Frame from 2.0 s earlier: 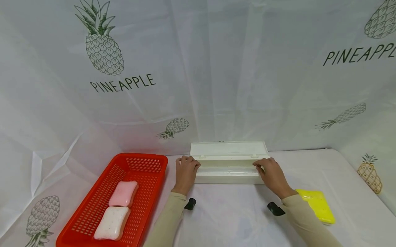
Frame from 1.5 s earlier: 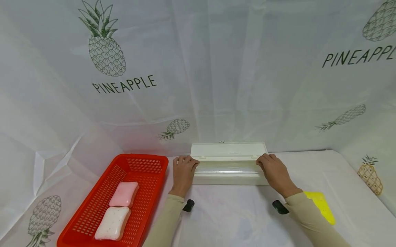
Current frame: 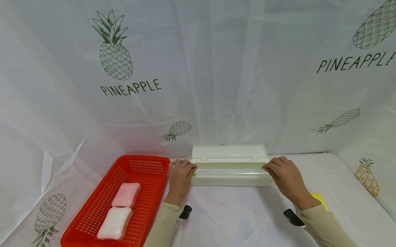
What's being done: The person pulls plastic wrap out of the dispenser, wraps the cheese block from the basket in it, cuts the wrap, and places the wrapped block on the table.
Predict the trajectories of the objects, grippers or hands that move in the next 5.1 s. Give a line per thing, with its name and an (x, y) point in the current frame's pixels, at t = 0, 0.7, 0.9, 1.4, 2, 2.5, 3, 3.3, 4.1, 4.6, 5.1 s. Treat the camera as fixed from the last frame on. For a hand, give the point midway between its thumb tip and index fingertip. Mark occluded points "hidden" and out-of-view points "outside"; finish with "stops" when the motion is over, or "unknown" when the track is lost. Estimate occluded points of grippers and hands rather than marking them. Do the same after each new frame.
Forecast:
clear plastic wrap sheet: (230, 171) (229, 171) (230, 170) (230, 170) (230, 168) (230, 167) (230, 166) (230, 167) (231, 164) (231, 162) (231, 161)
left hand: (197, 170) (197, 170) (196, 170) (196, 168) (195, 166) (195, 165) (193, 163) (193, 162) (192, 158) (191, 154) (190, 151)
right hand: (269, 172) (270, 173) (270, 172) (271, 170) (273, 168) (274, 169) (276, 166) (276, 165) (280, 163) (279, 157) (282, 155)

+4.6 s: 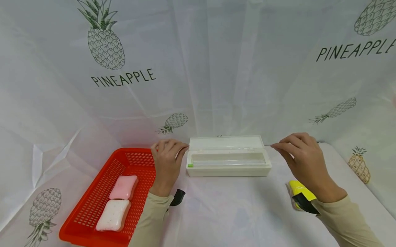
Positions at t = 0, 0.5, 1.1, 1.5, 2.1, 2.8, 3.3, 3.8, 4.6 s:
clear plastic wrap sheet: (229, 154) (229, 153) (229, 151) (230, 150) (230, 148) (229, 147) (229, 146) (230, 144) (230, 141)
left hand: (188, 147) (187, 144) (186, 140) (186, 138) (185, 134) (183, 131) (183, 129) (182, 124) (180, 119)
right hand: (278, 148) (281, 146) (282, 141) (285, 137) (286, 133) (286, 130) (287, 128) (288, 123) (291, 115)

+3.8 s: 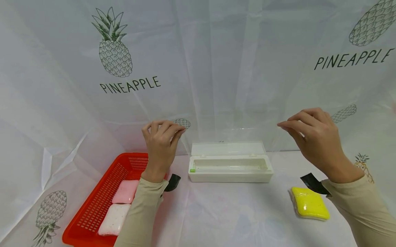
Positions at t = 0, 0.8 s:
right hand: (287, 128) (290, 120)

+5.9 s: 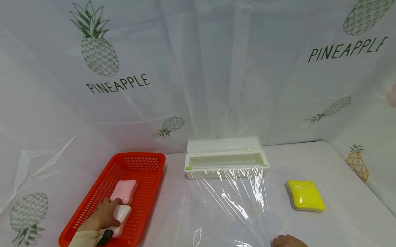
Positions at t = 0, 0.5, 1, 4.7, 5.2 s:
white cheese block: hidden (119, 215) (123, 200) (230, 225) (230, 225)

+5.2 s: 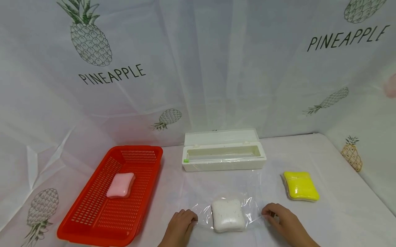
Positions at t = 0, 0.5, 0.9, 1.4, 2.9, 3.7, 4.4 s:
white cheese block: (228, 215) (228, 215) (228, 214) (227, 206) (224, 185) (223, 183) (223, 181)
clear plastic wrap sheet: (226, 196) (225, 195) (224, 193) (224, 187) (223, 179) (223, 178) (220, 179)
left hand: (197, 227) (215, 232) (221, 229) (219, 210) (221, 189) (221, 186) (192, 169)
right hand: (266, 222) (249, 222) (236, 223) (238, 207) (229, 190) (228, 185) (229, 185)

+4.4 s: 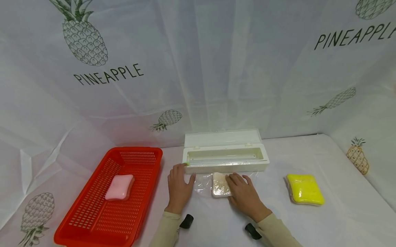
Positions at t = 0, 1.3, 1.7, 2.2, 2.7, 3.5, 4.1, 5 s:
green slide cutter: (186, 164) (186, 164) (186, 164) (187, 163) (192, 163) (195, 163) (189, 163) (213, 162)
left hand: (192, 172) (190, 162) stops
right hand: (230, 188) (214, 191) (191, 173) (187, 166) (191, 165) (194, 165) (189, 165) (214, 164)

